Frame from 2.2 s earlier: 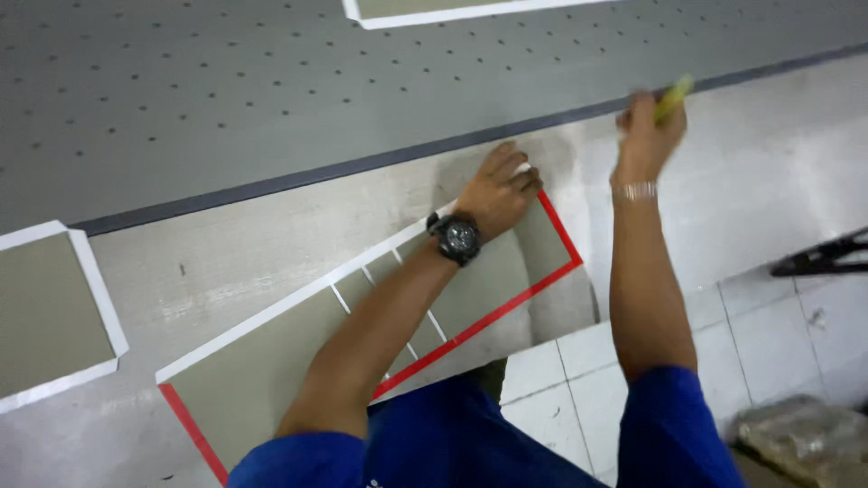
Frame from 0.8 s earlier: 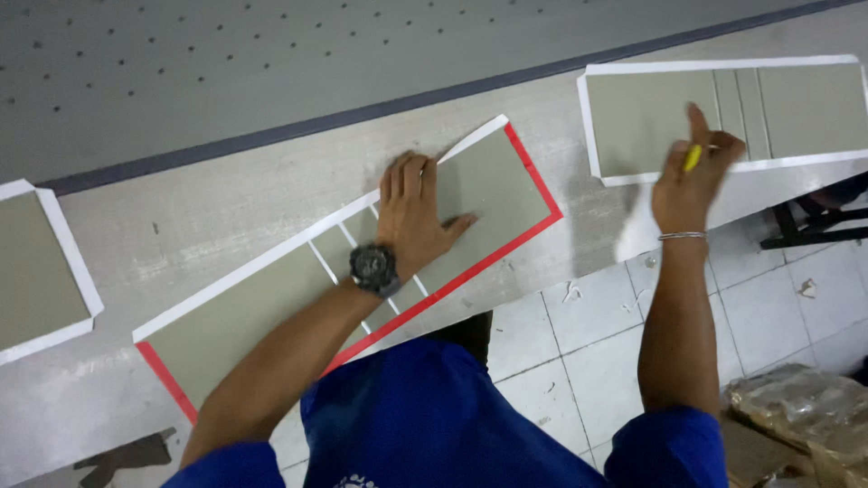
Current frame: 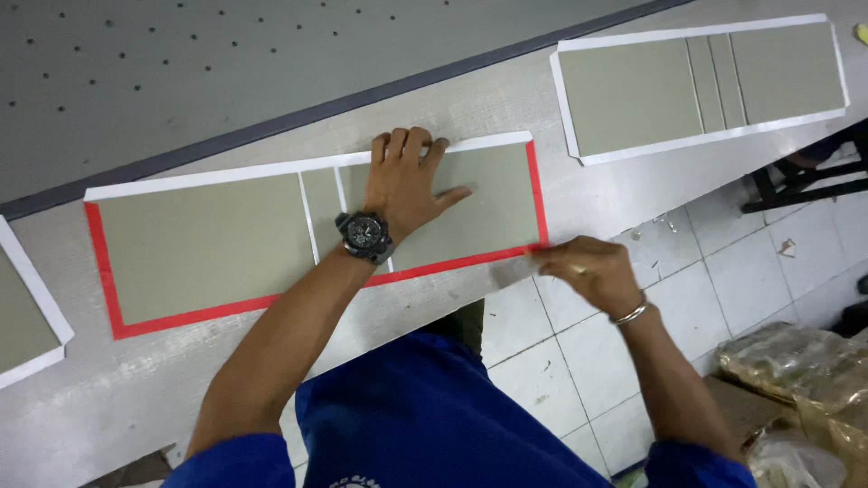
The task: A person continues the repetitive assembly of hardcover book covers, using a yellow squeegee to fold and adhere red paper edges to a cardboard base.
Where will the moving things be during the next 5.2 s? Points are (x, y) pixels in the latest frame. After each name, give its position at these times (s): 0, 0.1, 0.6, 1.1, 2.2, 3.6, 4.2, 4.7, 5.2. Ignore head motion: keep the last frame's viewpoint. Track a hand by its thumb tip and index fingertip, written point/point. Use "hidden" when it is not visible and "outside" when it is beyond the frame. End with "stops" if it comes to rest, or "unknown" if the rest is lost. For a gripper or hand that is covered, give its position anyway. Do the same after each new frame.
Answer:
yellow plastic squeegee: (579, 270) (585, 235) (528, 104) (558, 173) (386, 210) (307, 258) (263, 278) (184, 282) (148, 257)
red paper and cardboard book cover: (323, 230) (324, 230) (324, 230) (324, 230) (336, 245) (353, 247) (363, 239) stops
left hand: (473, 190)/(444, 144) (473, 190)/(444, 144) (471, 196)/(447, 158) (452, 208)/(444, 165) (361, 226)/(324, 190) (292, 259)/(256, 224) (203, 274)/(153, 231) (143, 282)/(150, 265) (114, 338)/(126, 321)
right hand: (540, 262)/(538, 254) (568, 230)/(565, 225) (523, 126)/(519, 110) (548, 175)/(541, 170) (394, 209)/(368, 210) (313, 255)/(287, 256) (264, 267)/(244, 270) (173, 283)/(164, 280) (135, 269)/(144, 259)

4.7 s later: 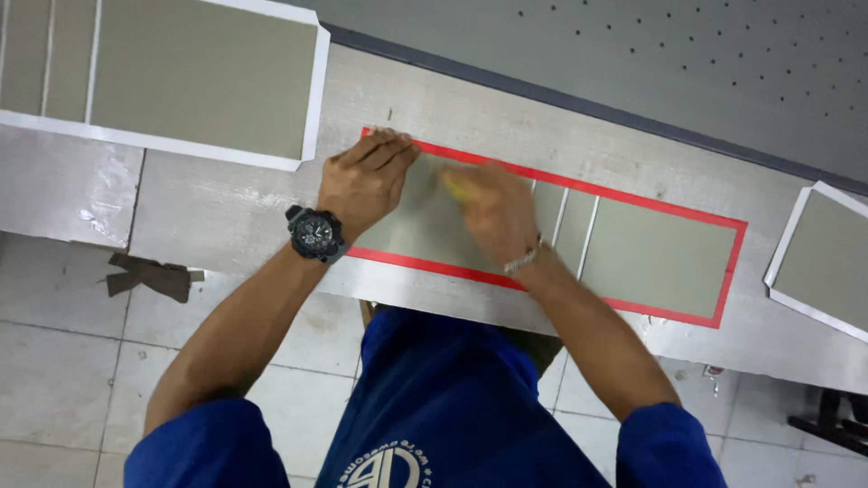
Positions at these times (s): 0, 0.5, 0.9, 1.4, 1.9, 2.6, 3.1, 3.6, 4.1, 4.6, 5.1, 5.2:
yellow plastic squeegee: (457, 186) (433, 147) (453, 139) (794, 288) (733, 351) (717, 242) (704, 159) (712, 285) (714, 284) (715, 291) (745, 392) (738, 379)
red paper and cardboard book cover: (542, 230) (542, 230) (542, 230) (542, 230) (549, 243) (724, 199) outside outside outside outside hidden hidden
red paper and cardboard book cover: (108, 68) (108, 68) (108, 68) (108, 68) (108, 68) (136, 68) (426, 198) (567, 245) (561, 237) stops
red paper and cardboard book cover: hidden hidden hidden hidden hidden outside outside outside outside (153, 103) (312, 144) (312, 144)
left hand: (403, 161)/(414, 152) (364, 190)/(378, 183) (373, 205)/(384, 194) (486, 176)/(451, 142) (477, 171)/(438, 142) (193, 99)/(143, 91) (498, 251)/(484, 210) (541, 5)/outside outside (215, 142)/(175, 106) (613, 206)/(649, 187) (665, 259)/(699, 247)
right hand: (461, 183)/(435, 172) (420, 150)/(427, 146) (460, 147)/(465, 126) (796, 280)/(799, 282) (729, 345)/(730, 335) unknown

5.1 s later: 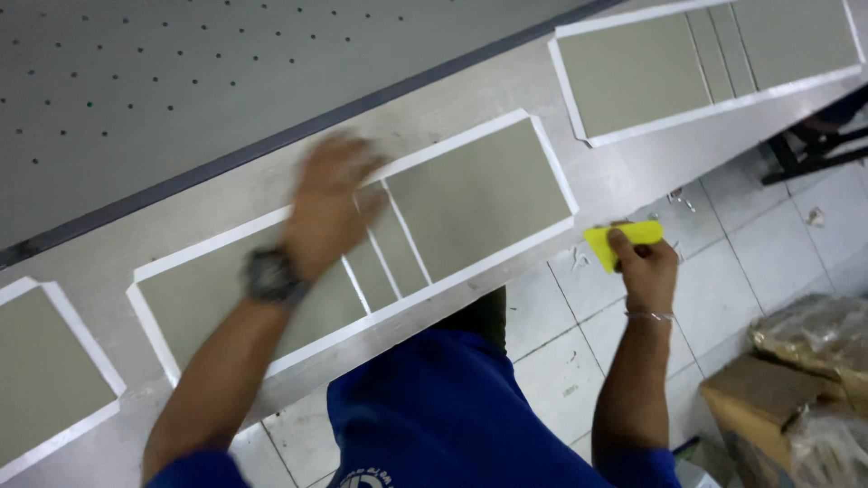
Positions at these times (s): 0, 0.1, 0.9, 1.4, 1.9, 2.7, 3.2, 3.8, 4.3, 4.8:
yellow plastic squeegee: (620, 239) (610, 232) (563, 170) (583, 198) (630, 214) (553, 141) (611, 138) (522, 169) (456, 161) (462, 142)
red paper and cardboard book cover: (366, 247) (366, 247) (366, 247) (366, 247) (366, 247) (366, 247) (354, 255) (350, 255) (355, 256) (344, 265)
left hand: (378, 195)/(384, 163) (460, 198)/(474, 169) (531, 150)/(551, 143) (532, 134)/(539, 142) (481, 154)/(458, 112) (479, 181)/(430, 142) (476, 183)/(443, 150) (469, 185)/(445, 161) (448, 224)/(435, 176) (381, 241)/(339, 191)
right hand: (609, 233)/(616, 233) (598, 223)/(605, 229) (557, 181)/(557, 162) (577, 221)/(576, 189) (614, 217)/(618, 207) (539, 145)/(533, 145) (593, 155)/(598, 131) (538, 176)/(513, 167) (464, 168)/(461, 159) (443, 147)/(434, 139)

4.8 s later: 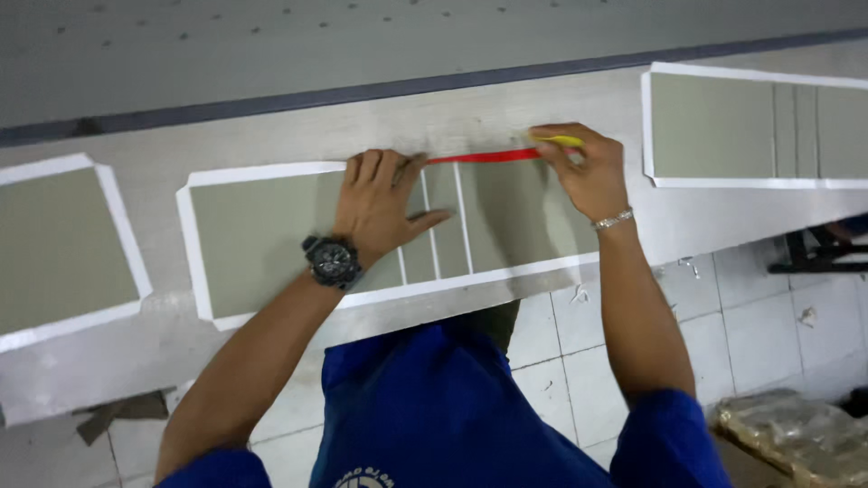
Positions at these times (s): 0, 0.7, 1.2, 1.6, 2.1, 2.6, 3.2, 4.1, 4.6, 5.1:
yellow plastic squeegee: (559, 140) (433, 218) (451, 166) (411, 165) (337, 179) (241, 230) (471, 136) (720, 229) (630, 235) (617, 215)
red paper and cardboard book cover: (404, 228) (406, 227) (411, 224) (411, 224) (411, 224) (411, 224) (411, 224) (425, 116) (383, 226) (365, 232)
left hand: (448, 214)/(424, 152) (419, 225)/(407, 178) (415, 218)/(403, 177) (344, 220)/(318, 177) (318, 231)/(306, 186) (211, 220)/(216, 193) (229, 229)/(214, 202) (334, 48)/(341, 83) (418, 335)/(421, 358) (530, 174)/(549, 150)
right hand: (537, 140)/(532, 129) (449, 210)/(429, 208) (465, 177)/(461, 167) (396, 159)/(383, 162) (346, 183)/(330, 180) (251, 224)/(234, 222) (478, 149)/(483, 138) (716, 227)/(713, 212) (620, 232)/(621, 222) (609, 216)/(614, 212)

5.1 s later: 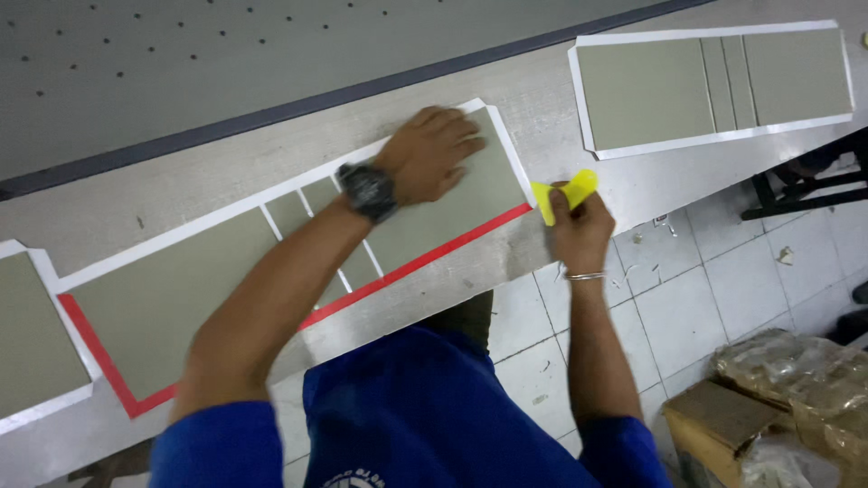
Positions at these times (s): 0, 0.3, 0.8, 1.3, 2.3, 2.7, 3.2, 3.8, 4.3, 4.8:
yellow plastic squeegee: (562, 195) (567, 211) (549, 191) (499, 189) (579, 185) (481, 70) (481, 154) (528, 83) (505, 173) (421, 148)
red paper and cardboard book cover: (309, 255) (302, 258) (301, 255) (301, 255) (301, 255) (304, 253) (306, 255) (309, 253) (319, 254) (392, 212)
left hand: (467, 170)/(481, 143) (486, 171)/(521, 135) (490, 161)/(503, 150) (494, 149)/(500, 150) (453, 110)/(464, 81) (426, 184)/(367, 127) (420, 203)/(382, 157) (410, 228)/(380, 170) (325, 241)/(275, 189) (404, 197)/(367, 157)
right hand: (554, 197)/(558, 192) (561, 208)/(569, 202) (548, 190)/(553, 191) (507, 189)/(505, 189) (568, 189)/(570, 183) (472, 97)/(478, 81) (491, 156)/(474, 149) (523, 100)/(523, 97) (498, 176)/(496, 161) (440, 151)/(417, 150)

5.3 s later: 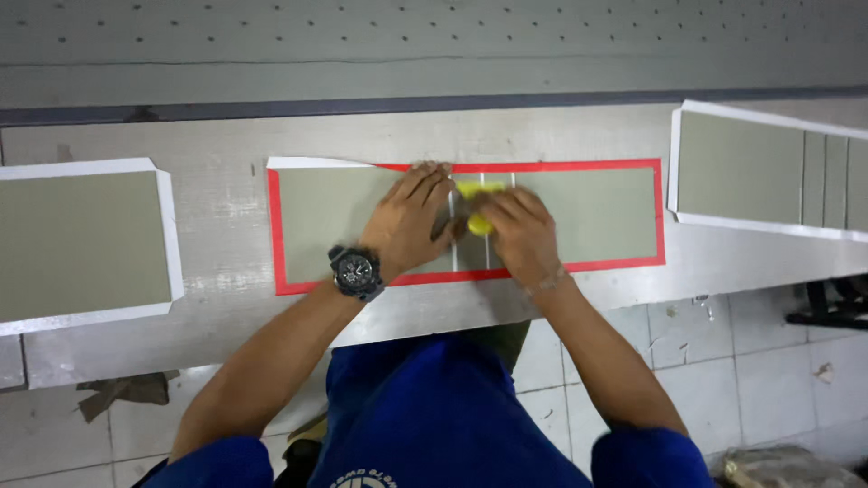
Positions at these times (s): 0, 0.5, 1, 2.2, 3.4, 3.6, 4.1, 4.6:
yellow plastic squeegee: (479, 205) (454, 177) (407, 205) (576, 156) (789, 7) (672, 48) (754, 190) (483, 290)
red paper and cardboard book cover: (472, 221) (469, 216) (477, 218) (470, 225) outside outside (740, 6) (740, 6)
red paper and cardboard book cover: (803, 176) (803, 176) (803, 176) (803, 176) (803, 176) (803, 176) (803, 190) (506, 243)
left hand: (457, 224)/(452, 181) (436, 221)/(443, 177) (375, 206)/(358, 173) (314, 183)/(288, 169) (324, 181)/(309, 153) (321, 183)/(302, 157) (334, 185)/(318, 163) (473, 230)/(491, 217)
right hand: (487, 206)/(472, 204) (473, 187)/(469, 182) (409, 213)/(402, 206) (585, 158)/(592, 150) outside (683, 38)/(680, 20) (756, 181)/(759, 180) (484, 293)/(502, 254)

